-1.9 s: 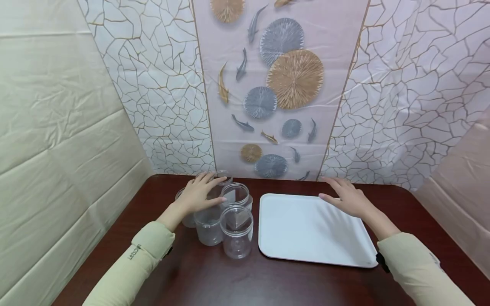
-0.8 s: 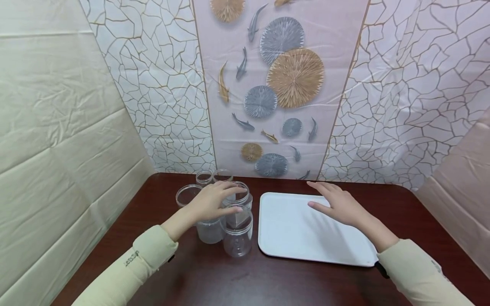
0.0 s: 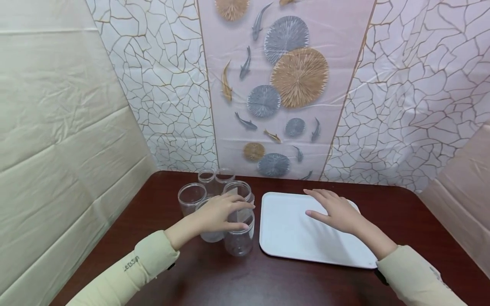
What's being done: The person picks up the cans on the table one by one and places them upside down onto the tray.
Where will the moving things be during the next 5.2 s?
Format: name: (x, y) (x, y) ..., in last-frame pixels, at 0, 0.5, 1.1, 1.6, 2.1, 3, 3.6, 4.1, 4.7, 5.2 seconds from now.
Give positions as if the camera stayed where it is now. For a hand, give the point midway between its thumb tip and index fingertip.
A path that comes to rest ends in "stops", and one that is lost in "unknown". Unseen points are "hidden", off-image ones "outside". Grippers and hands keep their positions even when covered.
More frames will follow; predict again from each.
tall round clear plastic jar: (239, 232) (239, 232) (238, 233) (239, 233) (240, 231) (249, 204) (244, 184) (242, 174) (252, 175) (263, 173)
left hand: (256, 216) (258, 221) (256, 221) (254, 219) (251, 221) (248, 198) (237, 177) (231, 165) (235, 165) (245, 162)
right hand: (309, 200) (308, 203) (307, 204) (307, 205) (306, 205) (316, 193) (319, 183) (320, 179) (320, 171) (313, 161)

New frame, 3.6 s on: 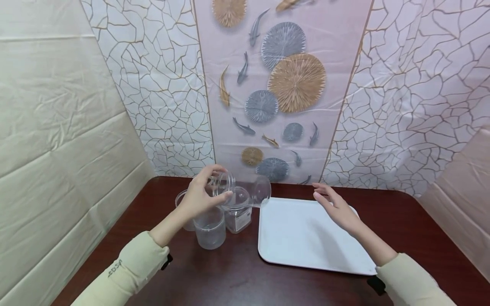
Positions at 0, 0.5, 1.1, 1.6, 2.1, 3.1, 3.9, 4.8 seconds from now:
tall round clear plastic jar: (242, 190) (240, 179) (250, 180) (261, 178) (272, 174) (282, 179) (288, 183) (306, 186)
left hand: (234, 182) (229, 171) (233, 170) (242, 167) (253, 164) (262, 170) (260, 180) (237, 206)
right hand: (318, 188) (319, 183) (319, 175) (311, 165) (308, 162) (305, 169) (310, 168) (325, 171)

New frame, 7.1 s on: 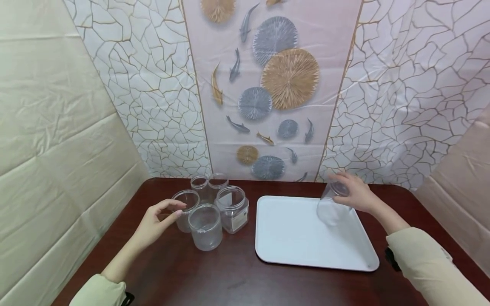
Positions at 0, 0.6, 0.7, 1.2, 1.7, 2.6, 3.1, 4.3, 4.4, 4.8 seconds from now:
left hand: (189, 209) (191, 209) (191, 210) (191, 212) (191, 213) (195, 211) (198, 209) (226, 204) (230, 201) (241, 198)
right hand: (335, 186) (338, 188) (337, 188) (336, 188) (335, 189) (332, 188) (329, 187) (303, 203) (302, 205) (299, 209)

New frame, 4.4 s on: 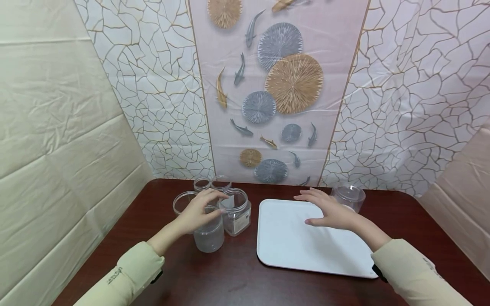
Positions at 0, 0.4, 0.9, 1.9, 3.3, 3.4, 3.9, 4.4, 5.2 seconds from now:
square clear jar with white label: (235, 212) (235, 212) (235, 212) (237, 214) (239, 212) (239, 210) (241, 205) (242, 198) (242, 180)
left hand: (232, 203) (244, 200) (252, 197) (255, 203) (253, 199) (253, 197) (252, 191) (249, 186) (238, 168)
right hand: (304, 208) (302, 212) (302, 215) (301, 220) (298, 215) (298, 213) (298, 203) (301, 192) (305, 181)

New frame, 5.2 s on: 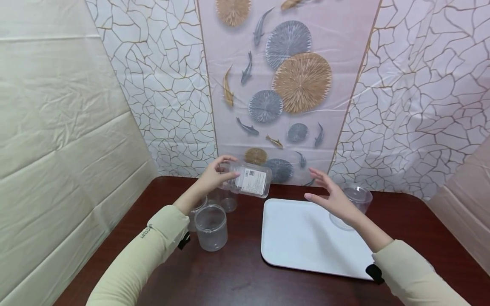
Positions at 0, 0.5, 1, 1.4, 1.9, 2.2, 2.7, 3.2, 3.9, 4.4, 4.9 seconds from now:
square clear jar with white label: (248, 179) (249, 175) (253, 175) (257, 177) (269, 183) (274, 184) (280, 187) (283, 194) (283, 202) (286, 203) (289, 205)
left hand: (243, 167) (240, 163) (242, 164) (246, 166) (257, 172) (260, 172) (267, 176) (270, 183) (270, 192) (266, 194) (261, 199)
right hand: (312, 181) (314, 177) (313, 172) (313, 169) (311, 168) (312, 167) (306, 173) (301, 180) (300, 186) (302, 188) (304, 191)

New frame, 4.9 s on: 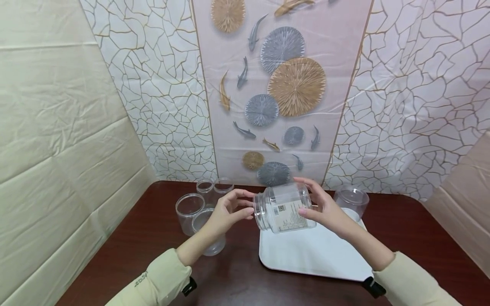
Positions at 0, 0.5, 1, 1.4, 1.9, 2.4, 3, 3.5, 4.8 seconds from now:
square clear jar with white label: (285, 207) (288, 209) (294, 213) (300, 214) (310, 223) (321, 229) (338, 237) (347, 239) (360, 243)
left hand: (258, 202) (248, 203) (236, 210) (224, 210) (219, 212) (212, 212) (207, 215) (205, 216) (203, 219)
right hand: (300, 193) (302, 194) (308, 198) (313, 201) (316, 209) (323, 218) (336, 226) (344, 230) (356, 238)

